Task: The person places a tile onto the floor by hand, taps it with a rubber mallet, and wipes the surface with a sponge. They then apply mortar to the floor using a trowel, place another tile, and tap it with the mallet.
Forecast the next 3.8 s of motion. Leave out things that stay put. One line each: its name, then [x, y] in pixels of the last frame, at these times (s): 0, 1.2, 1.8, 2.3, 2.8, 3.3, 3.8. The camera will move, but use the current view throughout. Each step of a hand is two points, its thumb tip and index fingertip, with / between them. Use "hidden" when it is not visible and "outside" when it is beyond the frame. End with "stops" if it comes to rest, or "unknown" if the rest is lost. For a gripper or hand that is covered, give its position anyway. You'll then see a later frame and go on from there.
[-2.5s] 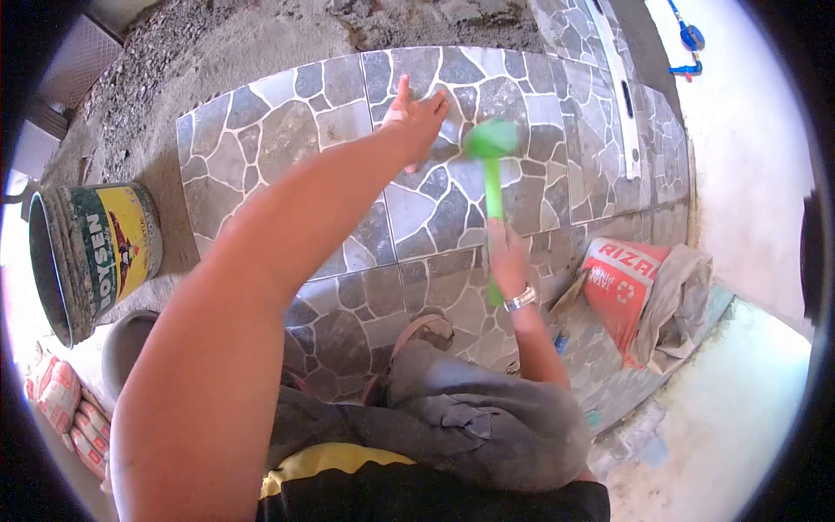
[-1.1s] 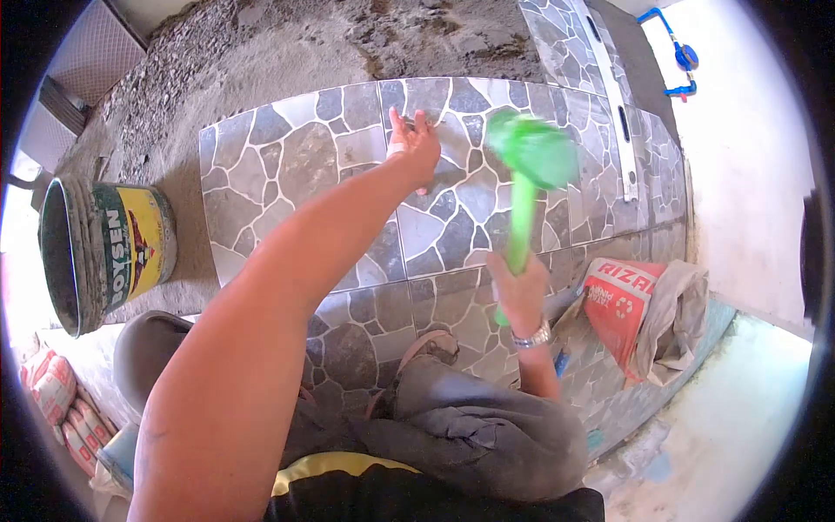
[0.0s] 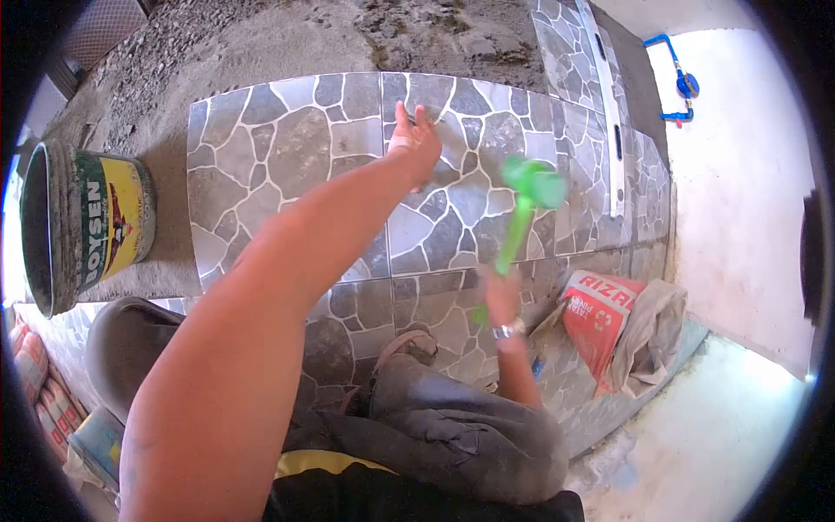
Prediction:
green rubber mallet: [523, 211] [563, 170] [542, 209] [561, 227] [594, 245] [579, 249] [456, 262]
left hand: [408, 188]/[428, 120] [412, 189]/[452, 130] stops
right hand: [479, 267]/[482, 275] [538, 235]/[522, 249] [529, 251]/[516, 267] [535, 271]/[519, 293] [543, 285]/[522, 301] [522, 285]/[503, 303] [461, 312]/[459, 323]

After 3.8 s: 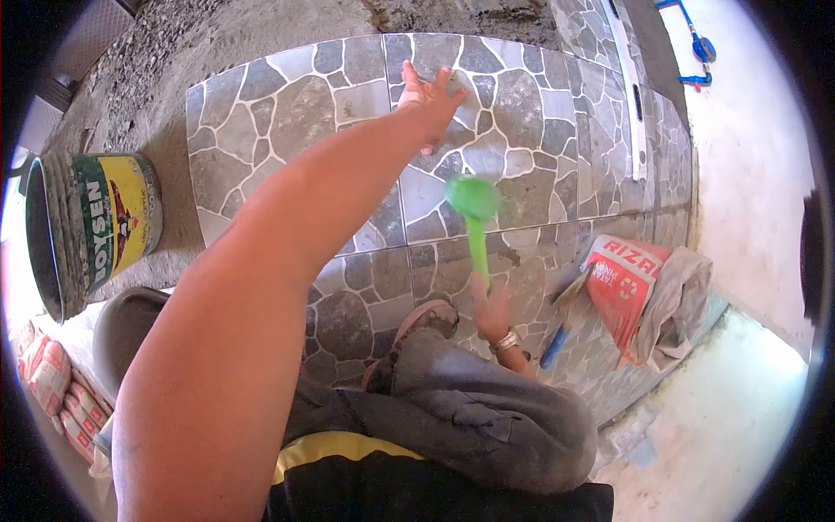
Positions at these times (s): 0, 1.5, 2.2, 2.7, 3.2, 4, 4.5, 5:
green rubber mallet: [475, 227] [492, 193] [486, 194] [511, 141] [506, 140] [529, 132] [570, 127] [536, 141]
left hand: [418, 147]/[464, 92] [421, 151]/[466, 92] [415, 150]/[420, 84] [413, 152]/[406, 85] [414, 152]/[407, 85] [413, 156]/[453, 97] [413, 154]/[459, 99] [415, 155]/[459, 100]
right hand: [482, 280]/[480, 292] [498, 246]/[494, 263] [496, 246]/[488, 268] [507, 203]/[500, 220] [499, 195]/[488, 209] [526, 192]/[511, 204] [549, 179]/[532, 190] [526, 188]/[517, 196]

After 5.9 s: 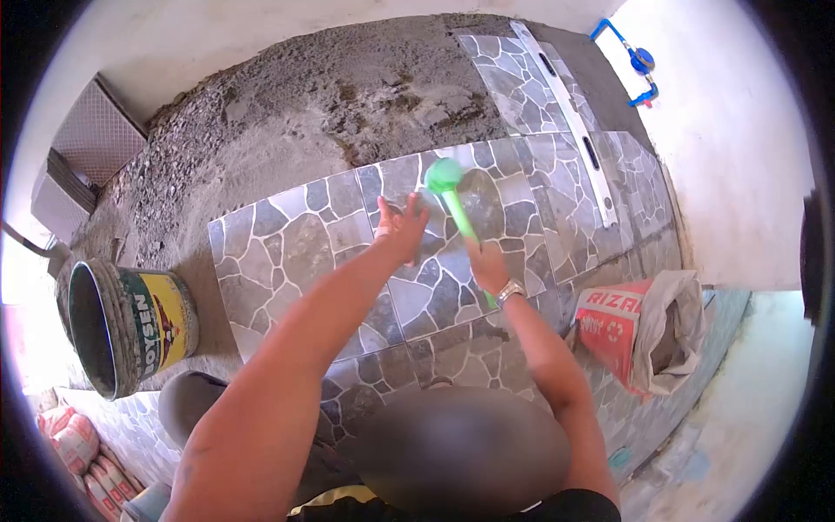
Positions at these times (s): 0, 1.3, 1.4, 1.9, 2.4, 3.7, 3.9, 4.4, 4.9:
green rubber mallet: [454, 205] [497, 209] [513, 194] [499, 221] [510, 269] [489, 253] [472, 240] [503, 281] [482, 279]
left hand: [407, 266]/[425, 209] [408, 263]/[430, 219] [405, 264]/[428, 221] [407, 264]/[429, 219] [406, 262]/[426, 218] [388, 269]/[405, 223] stops
right hand: [471, 237]/[475, 253] [504, 248]/[497, 261] [511, 243]/[502, 257] [504, 260]/[502, 271] [493, 313]/[490, 319] [470, 309]/[468, 316] [474, 301]/[477, 306] [482, 339]/[486, 330] [482, 334]/[482, 347]

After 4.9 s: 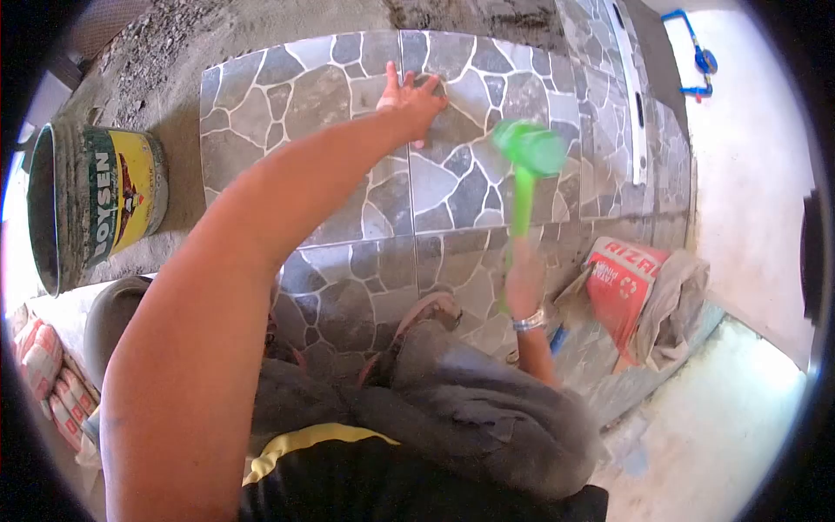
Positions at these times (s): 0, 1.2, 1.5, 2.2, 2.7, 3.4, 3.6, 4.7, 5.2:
green rubber mallet: [524, 183] [493, 203] [493, 206] [487, 208] [504, 195] [530, 136] [568, 229] [519, 318] [517, 311]
left hand: [412, 144]/[445, 99] [408, 197]/[421, 181] [523, 115]/[537, 90] [555, 107]/[579, 72] [466, 169]/[485, 107] [456, 168]/[482, 108] [430, 156]/[452, 105] [80, 202]/[85, 211] [65, 196]/[70, 206]
right hand: [511, 244]/[504, 260] [493, 255]/[491, 268] [497, 257]/[495, 268] [495, 257]/[496, 270] [506, 242]/[499, 251] [518, 194]/[517, 198] [537, 265]/[535, 270] [498, 340]/[506, 342] [497, 335]/[507, 334]

